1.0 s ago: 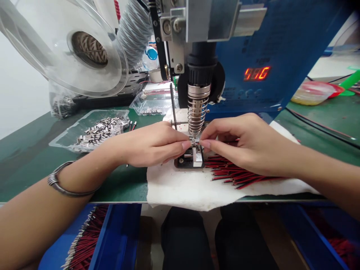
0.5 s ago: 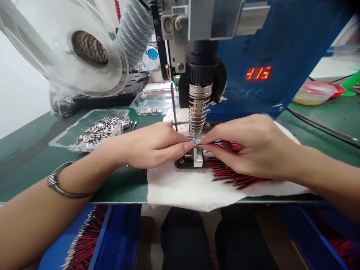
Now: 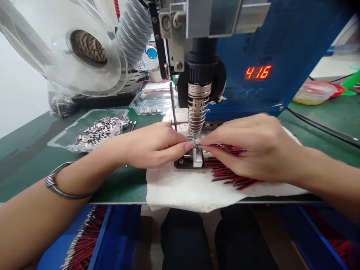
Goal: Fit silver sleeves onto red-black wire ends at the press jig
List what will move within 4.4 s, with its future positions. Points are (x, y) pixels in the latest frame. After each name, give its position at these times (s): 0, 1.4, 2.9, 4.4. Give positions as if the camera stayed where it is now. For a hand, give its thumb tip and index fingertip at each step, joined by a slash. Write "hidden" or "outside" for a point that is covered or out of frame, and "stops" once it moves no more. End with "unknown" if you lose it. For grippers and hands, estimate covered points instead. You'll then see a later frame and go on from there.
left hand: (191, 147)/(172, 163) (192, 149)/(174, 163) (189, 147)/(163, 135) (192, 149)/(163, 136)
right hand: (208, 145)/(208, 153) (204, 144)/(200, 150) stops

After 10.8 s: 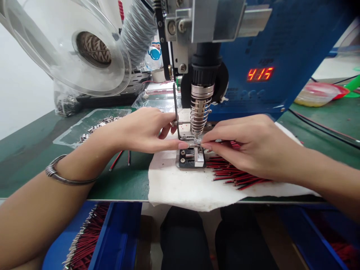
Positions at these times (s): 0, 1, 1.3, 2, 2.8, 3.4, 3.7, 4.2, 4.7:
red-black wire: (219, 142) (219, 142) (219, 141) (219, 142) (220, 143) (220, 143) (220, 145) (208, 156) (209, 160)
silver sleeve: (192, 146) (193, 146) (192, 146) (192, 146) (192, 147) (191, 146) (192, 146) (196, 160) (198, 165)
right hand: (208, 143)/(200, 151) (207, 143)/(200, 151) (207, 143)/(200, 151) (207, 144)/(199, 151) (208, 143)/(199, 152) (208, 143)/(200, 151) (209, 142)/(204, 151) (209, 150)/(209, 159) (212, 148)/(216, 163)

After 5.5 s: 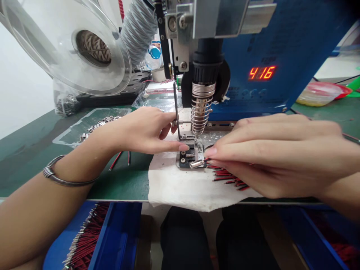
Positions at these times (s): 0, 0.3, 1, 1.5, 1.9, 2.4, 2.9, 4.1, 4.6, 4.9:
red-black wire: (208, 159) (216, 153) (216, 152) (216, 152) (216, 151) (216, 152) (219, 146) (226, 139) stops
silver sleeve: (196, 164) (193, 157) (193, 156) (194, 156) (194, 156) (193, 157) (194, 149) (192, 139) stops
right hand: (208, 146)/(216, 162) (207, 151)/(206, 156) (209, 149)/(208, 158) (211, 147)/(210, 159) (210, 148)/(210, 156) (210, 148)/(209, 160) (210, 144)/(209, 154) (212, 137)/(208, 145) (213, 136)/(208, 144) (211, 136)/(207, 141)

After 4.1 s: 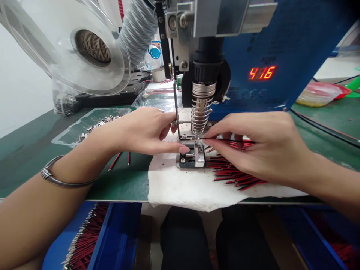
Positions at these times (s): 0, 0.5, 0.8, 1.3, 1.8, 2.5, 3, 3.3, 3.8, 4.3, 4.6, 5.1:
red-black wire: (226, 140) (226, 139) (227, 138) (223, 143) (226, 140) (226, 139) (226, 141) (220, 150) (219, 155) (219, 155) (238, 152) (283, 173)
silver sleeve: (192, 139) (192, 139) (193, 139) (193, 146) (193, 141) (193, 139) (193, 142) (192, 155) (194, 160) (194, 160) (197, 152) (211, 157)
left hand: (188, 151)/(168, 137) (187, 151)/(170, 137) (187, 151)/(170, 137) (187, 151)/(170, 137) (188, 152)/(169, 138) (187, 151)/(170, 137) (188, 151)/(168, 137) (187, 151)/(170, 137) (187, 150)/(169, 138) (186, 150)/(168, 138) (173, 125)/(139, 137) (265, 193)/(253, 206)
right hand: (212, 137)/(208, 145) (213, 136)/(208, 144) (211, 136)/(207, 141) (209, 143)/(206, 151) (212, 137)/(207, 145) (210, 136)/(206, 142) (210, 140)/(207, 146) (207, 149)/(208, 156) (208, 153)/(209, 162) (207, 154)/(209, 163) (217, 150)/(219, 162) (253, 168)/(253, 191)

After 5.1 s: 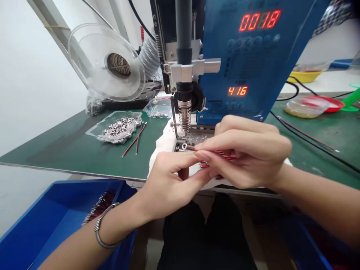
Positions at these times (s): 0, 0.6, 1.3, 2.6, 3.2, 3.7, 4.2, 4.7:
red-black wire: (217, 153) (143, 132) (147, 125) (131, 143) stops
silver sleeve: (188, 147) (147, 122) (148, 122) (147, 123) hidden hidden hidden hidden
silver sleeve: hidden hidden hidden hidden hidden (170, 144) (176, 149) (174, 146)
left hand: (217, 170)/(211, 180) (146, 136)/(138, 146) (144, 132)/(138, 137) (126, 127)/(122, 128) (155, 144)/(156, 149) (170, 146)/(167, 150) (175, 152)/(170, 157) (173, 149)/(168, 154)
right hand: (199, 148)/(197, 159) (204, 141)/(215, 155) (202, 140)/(214, 155) (213, 143)/(210, 145) (202, 147)/(204, 154) (198, 145)/(197, 150) (195, 144)/(197, 146) (201, 149)/(196, 151)

